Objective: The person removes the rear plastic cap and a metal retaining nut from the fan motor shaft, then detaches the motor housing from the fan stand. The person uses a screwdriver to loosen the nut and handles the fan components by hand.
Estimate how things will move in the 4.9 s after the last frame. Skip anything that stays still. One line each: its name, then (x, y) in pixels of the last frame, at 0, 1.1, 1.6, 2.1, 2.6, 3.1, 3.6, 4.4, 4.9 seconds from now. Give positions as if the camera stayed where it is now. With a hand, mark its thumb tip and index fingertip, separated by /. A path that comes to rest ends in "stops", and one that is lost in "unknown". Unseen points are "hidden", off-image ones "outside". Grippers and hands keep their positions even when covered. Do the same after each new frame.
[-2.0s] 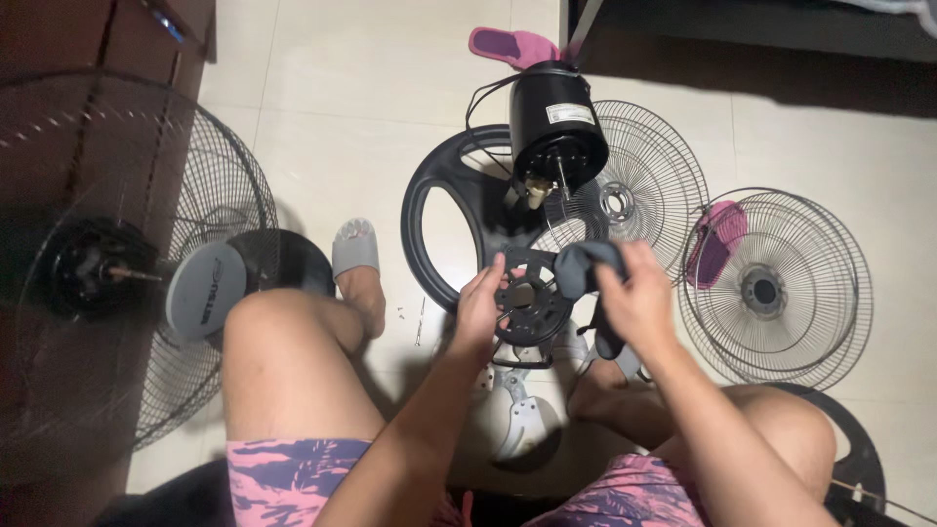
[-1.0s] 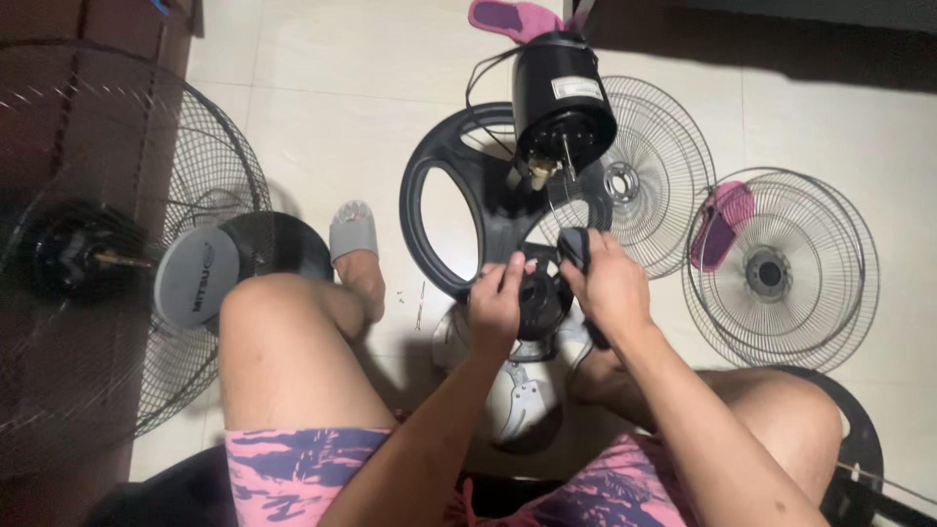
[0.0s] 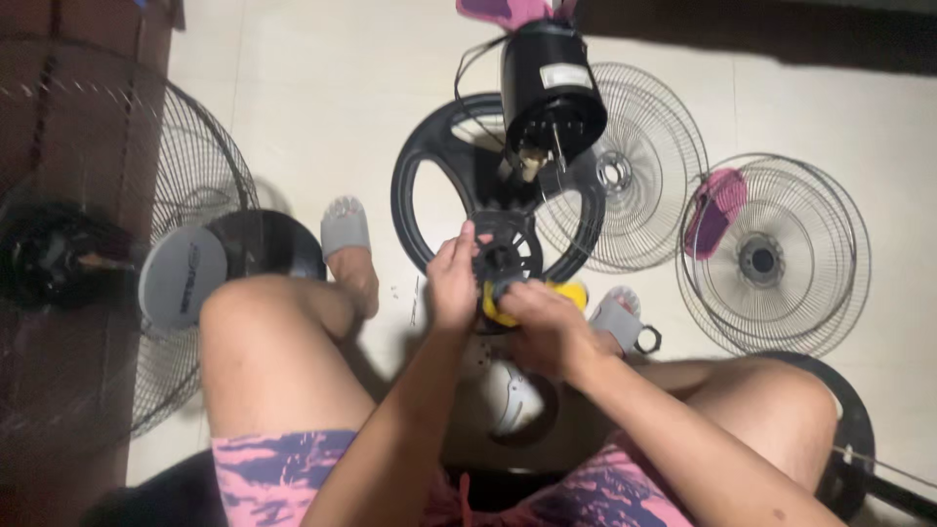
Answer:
black plastic vented motor cover: (502, 258) (521, 251) (492, 193) (446, 163) (394, 133) (419, 156) (523, 178) (587, 145) (583, 138)
gray and yellow cleaning cloth: (536, 300) (600, 261) (558, 270) (561, 301) (562, 319) stops
left hand: (464, 227)/(485, 240) (481, 240)/(498, 254) (461, 173)/(449, 170) (427, 157)/(412, 151) (382, 130)/(368, 137) (407, 146)/(397, 147) (477, 173)/(475, 162) (546, 142)/(524, 147) (544, 139)/(520, 145)
right hand: (522, 343)/(513, 315) (605, 226)/(598, 228) (562, 260)/(561, 261) (549, 311)/(564, 282) (440, 335)/(453, 314) (437, 327)/(447, 327) (578, 245)/(553, 261) (618, 160)/(623, 164) (619, 151)/(638, 148)

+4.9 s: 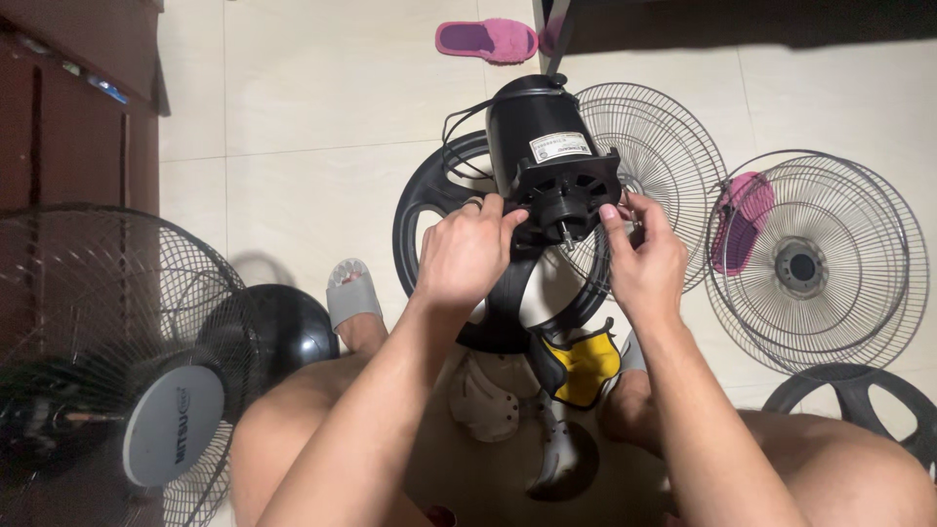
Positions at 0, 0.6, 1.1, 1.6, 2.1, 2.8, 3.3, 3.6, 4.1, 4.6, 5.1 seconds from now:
black plastic vented motor cover: (564, 201) (564, 201) (559, 199) (558, 196) (559, 196) (563, 199) (565, 201) (566, 201) (560, 200) (556, 219) (555, 206)
left hand: (520, 213)/(494, 218) (524, 217)/(494, 220) (522, 210)/(484, 222) (521, 208)/(487, 211) (525, 212)/(488, 219) (523, 229)/(488, 228) (523, 230)/(492, 223) (523, 229)/(494, 223) (525, 225)/(489, 146) (523, 241)/(524, 179) (519, 227)/(503, 163)
right hand: (607, 209)/(627, 198) (604, 212)/(612, 208) (605, 206)/(614, 203) (600, 208)/(610, 208) (601, 202)/(609, 200) (607, 205)/(616, 206) (607, 206)/(618, 206) (602, 208)/(616, 200) (596, 207)/(611, 190) (595, 230)/(614, 211) (597, 218)/(612, 209)

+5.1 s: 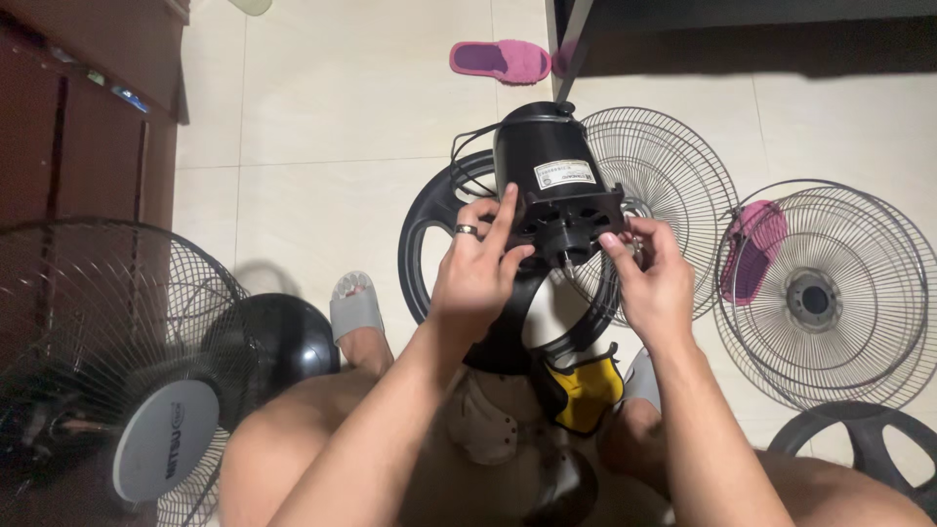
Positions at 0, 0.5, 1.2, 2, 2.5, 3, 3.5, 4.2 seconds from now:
black plastic vented motor cover: (565, 230) (564, 230) (613, 305) (658, 339) (646, 319) (592, 235) (593, 240) (600, 249)
left hand: (529, 250)/(515, 187) (530, 248)/(501, 221) (552, 330)/(552, 324) (597, 391)/(611, 379) (590, 344)/(592, 334) (545, 247)/(539, 221) (539, 255)/(531, 227) (540, 263)/(540, 236)
right hand: (608, 243)/(623, 234) (605, 241)/(619, 238) (644, 286)/(645, 264) (716, 321)/(708, 279) (696, 303)/(693, 280) (637, 242)/(641, 247) (641, 256)/(647, 263) (637, 267)/(648, 262)

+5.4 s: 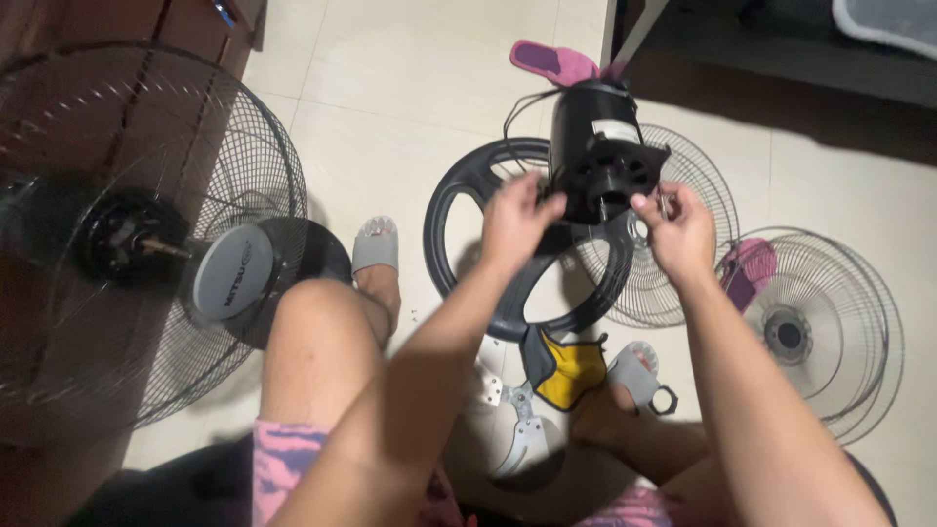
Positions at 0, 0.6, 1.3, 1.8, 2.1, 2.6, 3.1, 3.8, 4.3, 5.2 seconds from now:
black plastic vented motor cover: (608, 181) (607, 176) (600, 172) (604, 168) (606, 168) (601, 176) (581, 169) (582, 173) (577, 169) (576, 165)
left hand: (560, 201)/(534, 174) (553, 203)/(548, 196) (549, 199)/(545, 194) (549, 201)/(547, 196) (550, 202)/(548, 198) (548, 206)/(544, 200) (549, 208)/(545, 202) (556, 215)/(549, 209) (552, 211)/(544, 205) (557, 192)/(544, 187)
right hand: (636, 198)/(651, 193) (672, 147)/(670, 122) (554, 127)/(623, 78) (565, 132)/(621, 130) (557, 116)/(634, 117) (577, 108)/(606, 59) (589, 148)/(588, 81) (584, 148)/(606, 124) (580, 142)/(600, 115) (577, 140)/(596, 104)

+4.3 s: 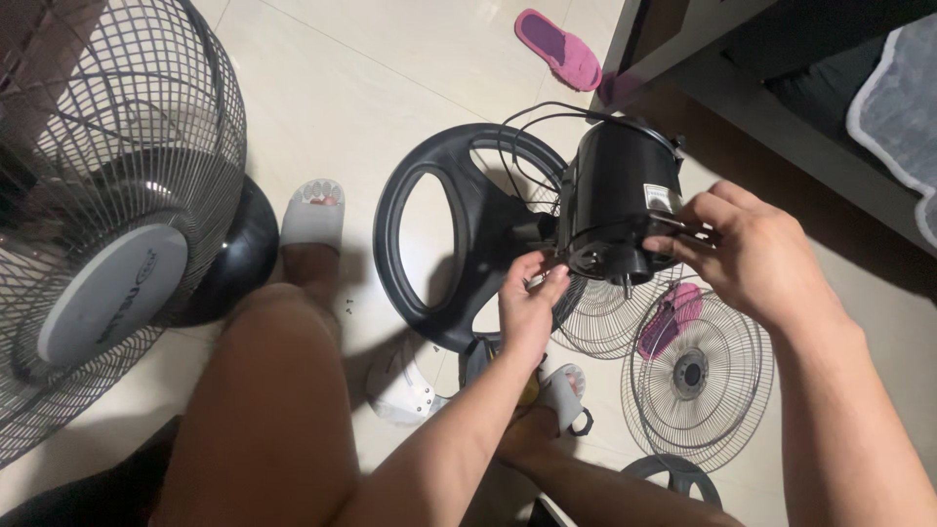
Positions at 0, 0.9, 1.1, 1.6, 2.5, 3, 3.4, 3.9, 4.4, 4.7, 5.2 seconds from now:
black plastic vented motor cover: (618, 252) (620, 251) (633, 249) (644, 264) (647, 266) (659, 265) (663, 335) (644, 361) (646, 352) (633, 358) (638, 375)
left hand: (561, 270)/(552, 255) (582, 261)/(562, 239) (598, 259)/(549, 176) (679, 173)/(653, 122) (667, 181)/(641, 114) (629, 268)/(638, 215) (651, 322)/(659, 262) (611, 393)/(654, 294) (586, 371)/(636, 326) (596, 375)/(637, 333) (596, 354)/(591, 371)
right hand: (653, 248)/(687, 226) (650, 244)/(684, 206) (658, 242)/(696, 223) (667, 260)/(703, 242) (673, 262)/(713, 249) (682, 280)/(707, 271) (694, 335)/(709, 334) (752, 365)/(711, 363) (703, 417)/(667, 397) (678, 400)/(659, 389) (652, 420)/(615, 416)

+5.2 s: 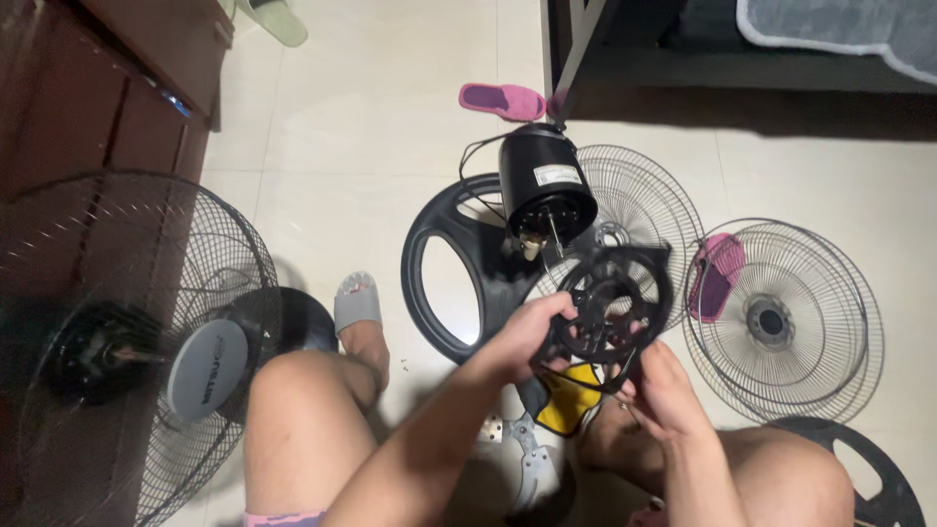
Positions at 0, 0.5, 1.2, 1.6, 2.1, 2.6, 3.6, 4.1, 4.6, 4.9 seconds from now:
black plastic vented motor cover: (609, 306) (588, 281) (562, 235) (574, 244) (580, 235) (566, 252) (559, 205) (558, 204) (555, 214) (555, 218)
left hand: (568, 307)/(574, 323) (495, 244)/(502, 246) (496, 183)/(494, 186) (484, 250)/(484, 252) (532, 231)/(529, 217) (550, 226)/(549, 195) (533, 209)/(540, 155) (535, 148)/(531, 133) (555, 165)/(524, 128) (548, 160)/(525, 131)
right hand: (637, 335)/(610, 348) (578, 297)/(617, 297) (557, 237)/(585, 271) (559, 246)/(596, 276) (616, 234)/(576, 271) (590, 256)/(552, 278) (583, 221)/(540, 238) (587, 222)/(544, 236) (587, 230)/(538, 241) (589, 231)/(531, 250)

